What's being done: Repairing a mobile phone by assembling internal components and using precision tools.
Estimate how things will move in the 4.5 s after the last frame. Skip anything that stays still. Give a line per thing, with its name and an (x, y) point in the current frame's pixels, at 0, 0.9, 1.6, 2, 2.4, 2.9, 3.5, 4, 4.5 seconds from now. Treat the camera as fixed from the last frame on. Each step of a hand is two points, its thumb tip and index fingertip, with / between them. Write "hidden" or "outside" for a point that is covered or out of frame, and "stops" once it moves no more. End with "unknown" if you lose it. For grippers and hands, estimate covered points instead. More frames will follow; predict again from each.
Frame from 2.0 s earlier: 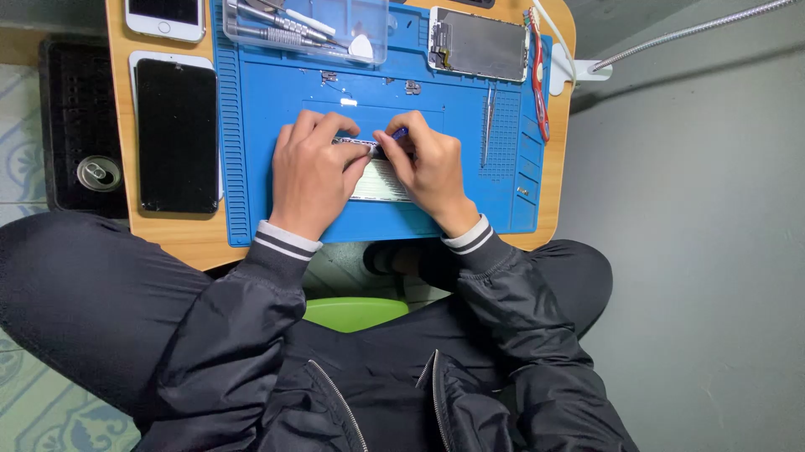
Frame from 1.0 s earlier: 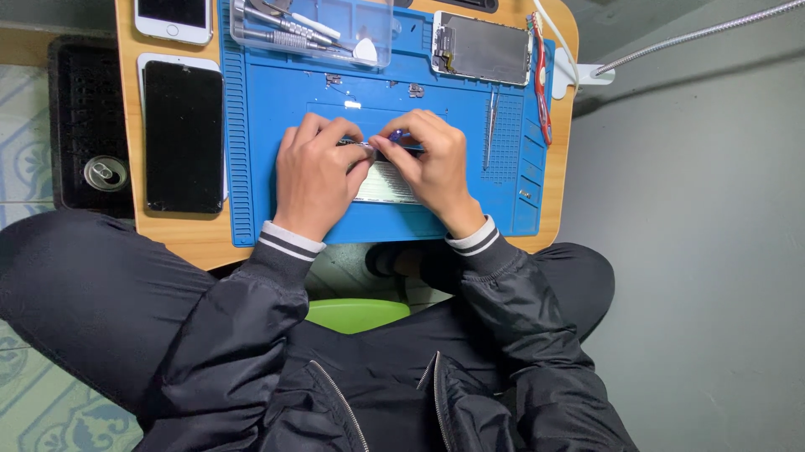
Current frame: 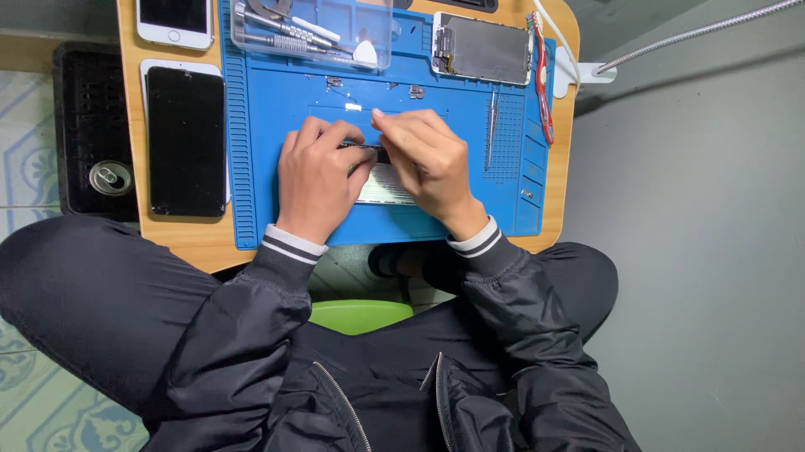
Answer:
right hand: (385, 134)/(368, 119) (390, 132)/(384, 113) (390, 138)/(384, 122) (390, 133)/(386, 115) (398, 135)/(391, 112) (396, 135)/(386, 121) (396, 132)/(393, 125) (389, 134)/(387, 133) (387, 137)/(385, 136)

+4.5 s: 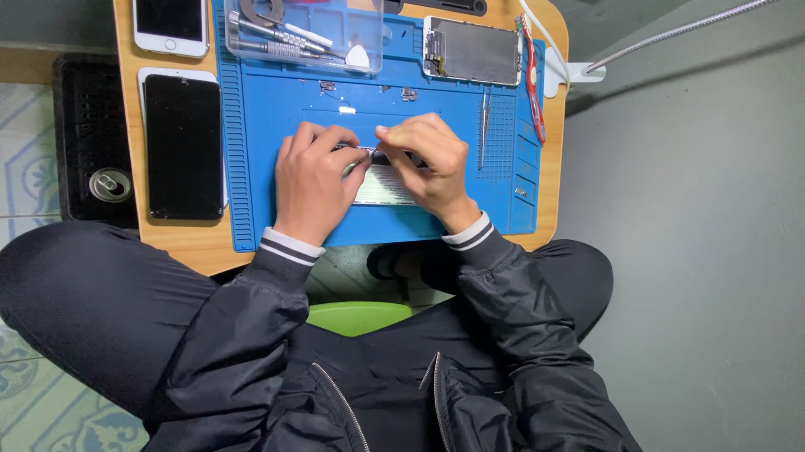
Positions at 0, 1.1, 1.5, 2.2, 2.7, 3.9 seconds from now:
opened phone housing: (376, 177) (380, 178) (377, 177) (375, 174) (378, 173) (369, 157)
left hand: (363, 160)/(364, 157) (361, 160)/(363, 159) (370, 161)/(370, 141) (360, 159)/(363, 147) (359, 164)/(359, 143) (345, 182)/(339, 160)
right hand: (379, 139)/(376, 139) (424, 146)/(405, 144) (387, 164)/(389, 149) (391, 162)/(392, 149) (402, 143)/(399, 122) (336, 29)/(329, 15)

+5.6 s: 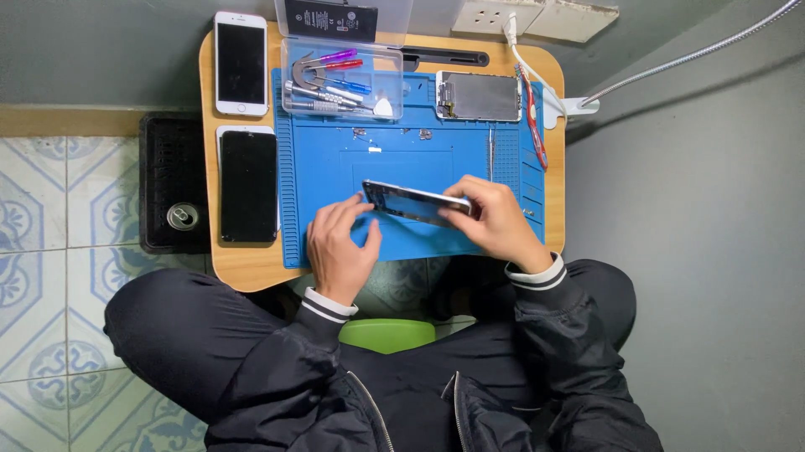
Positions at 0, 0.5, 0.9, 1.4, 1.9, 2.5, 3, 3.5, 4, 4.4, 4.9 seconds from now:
opened phone housing: (415, 203) (420, 175) (406, 164) (403, 153) (405, 158) (402, 147) (407, 156) stops
metal tweezers: (491, 153) (491, 153) (491, 153) (511, 152) (499, 169) (447, 204) stops
left hand: (374, 224)/(372, 208) (410, 199)/(408, 171) (399, 176)/(403, 173) (395, 172)/(396, 171) (392, 175)/(397, 162) (389, 176)/(388, 165) (390, 176)/(399, 158) (400, 186)/(402, 163) (400, 188)/(396, 169) stops
right hand: (444, 210)/(444, 205) (422, 167)/(424, 168) (505, 135)/(514, 136) (499, 149)/(512, 150) (489, 172)/(498, 162) (434, 200)/(430, 198) (427, 194)/(424, 193) stops

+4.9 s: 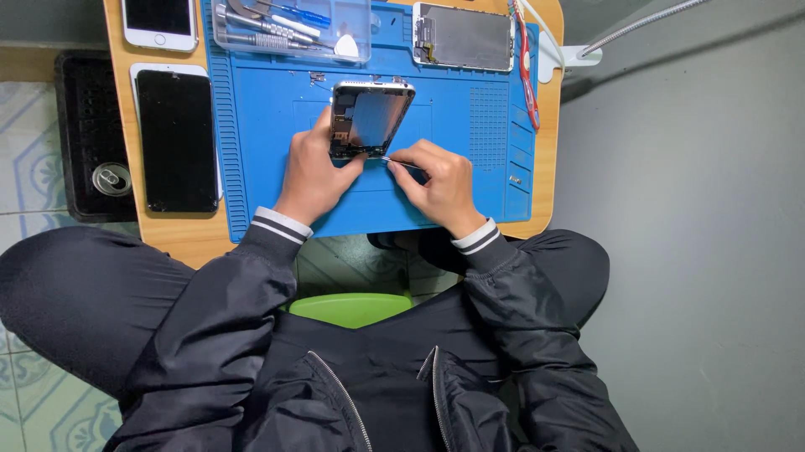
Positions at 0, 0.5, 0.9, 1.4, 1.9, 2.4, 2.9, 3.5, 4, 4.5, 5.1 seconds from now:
opened phone housing: (370, 119) (368, 121) (368, 119) (369, 118) (367, 120) (366, 120) (364, 128) (381, 196) (380, 185) (382, 181) (378, 178)
metal tweezers: (405, 164) (404, 165) (403, 164) (402, 165) (450, 134) (454, 142) (432, 135) (366, 103) (344, 104) (349, 104) (348, 116)
left hand: (363, 152)/(357, 130) (361, 152)/(357, 129) (361, 152)/(356, 128) (360, 151)/(354, 128) (359, 150)/(354, 128) (361, 151)/(356, 129) (356, 156)/(351, 121) (361, 200)/(365, 175) (360, 194)/(363, 170) (361, 193)/(363, 167) (360, 193)/(358, 165)
right hand: (393, 160)/(390, 159) (391, 161)/(389, 160) (392, 162)/(389, 162) (393, 164)/(390, 160) (457, 130)/(440, 121) (434, 134)/(435, 116) (415, 136)/(414, 143) (337, 103)/(336, 100) (322, 103)/(320, 101) (329, 101)/(325, 99) (327, 109)/(318, 110)

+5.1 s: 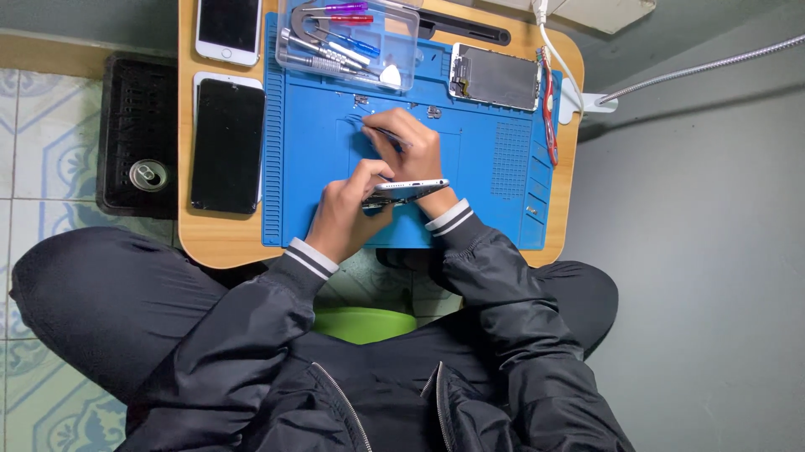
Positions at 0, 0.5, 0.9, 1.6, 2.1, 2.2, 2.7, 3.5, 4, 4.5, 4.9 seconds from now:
opened phone housing: (405, 192) (411, 192) (412, 193) (410, 194) (411, 195) (411, 195) (368, 155) (378, 137) (377, 132) stops
metal tweezers: (385, 132) (379, 136) (378, 135) (377, 135) (377, 135) (377, 136) (446, 128) (439, 174) (427, 168) stops
left hand: (384, 205)/(389, 178) (385, 203)/(396, 180) (387, 202)/(397, 179) (388, 203)/(398, 179) (387, 203)/(397, 179) (387, 201)/(397, 179) (381, 186)/(370, 167) (366, 157)/(369, 136) (367, 150)/(364, 143) stops
right hand: (366, 124)/(358, 124) (362, 122)/(353, 123) (362, 123)/(352, 123) (360, 124)/(350, 123) (361, 124)/(351, 121) (360, 125)/(351, 123) (425, 122)/(421, 117) (415, 171)/(414, 168) (406, 163)/(403, 162) stops

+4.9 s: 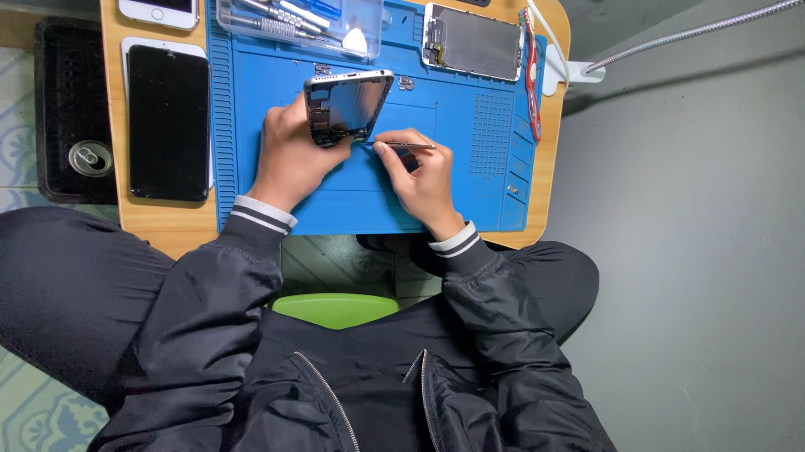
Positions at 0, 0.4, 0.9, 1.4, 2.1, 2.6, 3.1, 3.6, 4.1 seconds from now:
opened phone housing: (346, 108) (346, 108) (346, 109) (346, 106) (371, 125) (376, 125) (379, 131) (378, 128) (387, 126)
small blue screwdriver: (317, 8) (317, 8) (317, 8) (317, 8) (317, 8) (317, 8) outside outside (458, 131)
metal tweezers: (399, 146) (399, 145) (414, 146) (502, 140) (492, 118) (490, 104) stops
left hand: (337, 126)/(332, 123) (337, 124)/(335, 120) (338, 125)/(334, 122) (349, 126)/(337, 124) (370, 143)/(359, 144) (368, 149)/(355, 140) (369, 154)/(361, 133) (366, 152)/(368, 117) (371, 150)/(364, 143)
right hand: (380, 142)/(376, 139) (379, 142)/(376, 140) (389, 144)/(387, 141) (503, 129)/(503, 120) (491, 116)/(493, 110) (493, 112)/(493, 108) outside outside (464, 128)/(466, 122)

